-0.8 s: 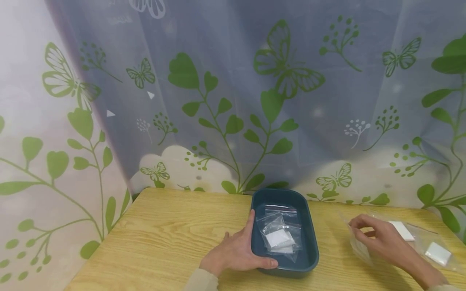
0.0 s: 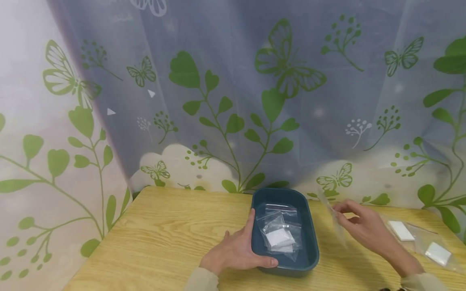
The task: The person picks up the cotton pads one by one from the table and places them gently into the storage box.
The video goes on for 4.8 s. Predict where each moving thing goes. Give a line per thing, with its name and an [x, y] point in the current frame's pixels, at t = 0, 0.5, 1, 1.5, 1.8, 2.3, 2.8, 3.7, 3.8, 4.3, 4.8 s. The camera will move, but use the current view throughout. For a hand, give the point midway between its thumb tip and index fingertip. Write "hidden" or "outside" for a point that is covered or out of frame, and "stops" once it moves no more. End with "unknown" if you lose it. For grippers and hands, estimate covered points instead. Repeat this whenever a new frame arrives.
cotton pad in clear zip bag: [333, 217] [319, 210] [302, 210] [291, 221] [286, 224] [283, 231] stops
right hand: [328, 210] [316, 203] [299, 200] [287, 209] [283, 211] [279, 211] [295, 208] [330, 209] [334, 209] [354, 209] [372, 211]

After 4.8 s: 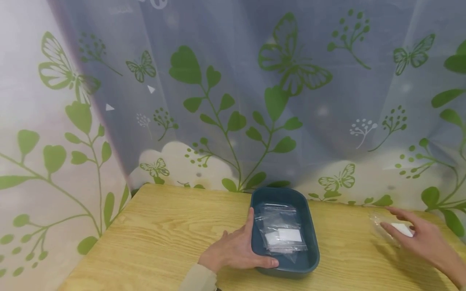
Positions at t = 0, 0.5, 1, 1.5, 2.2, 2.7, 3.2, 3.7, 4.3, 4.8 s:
cotton pad in clear zip bag: [399, 230] [399, 230] [395, 229] [392, 230] [388, 230] [379, 225] [363, 218] [351, 216] [328, 210] [305, 209]
right hand: [375, 213] [382, 215] [381, 221] [382, 222] [376, 220] [366, 216] [354, 211] [344, 210] [325, 206] [307, 208]

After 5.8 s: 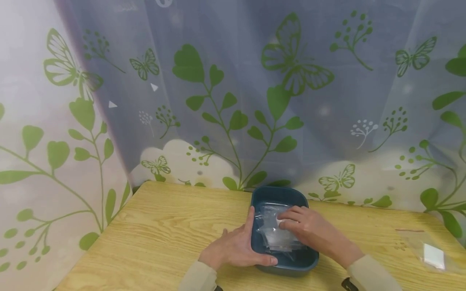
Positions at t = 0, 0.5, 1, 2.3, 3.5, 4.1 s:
right hand: [283, 223] [276, 232] [275, 237] [315, 217] [363, 218] [386, 217]

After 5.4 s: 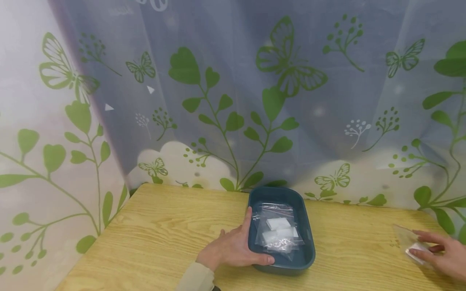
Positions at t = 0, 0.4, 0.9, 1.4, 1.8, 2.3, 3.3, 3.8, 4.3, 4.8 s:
cotton pad in clear zip bag: [415, 249] [413, 250] [411, 248] [409, 248] [403, 242] [385, 232] [345, 225] [325, 221] [308, 216] [295, 217]
right hand: [402, 237] [402, 240] [402, 238] [401, 240] [395, 234] [376, 226] [341, 221] [325, 218] [310, 215] [296, 215]

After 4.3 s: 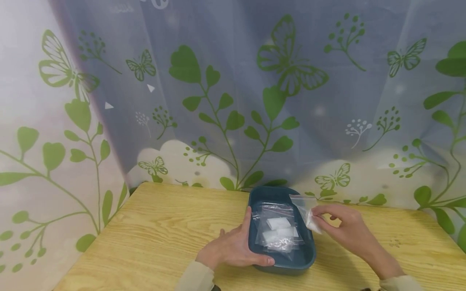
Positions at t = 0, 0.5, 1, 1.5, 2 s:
cotton pad in clear zip bag: [309, 215] [295, 216] [282, 222] [276, 226] hidden
right hand: [310, 214] [296, 215] [284, 217] [278, 221] unknown

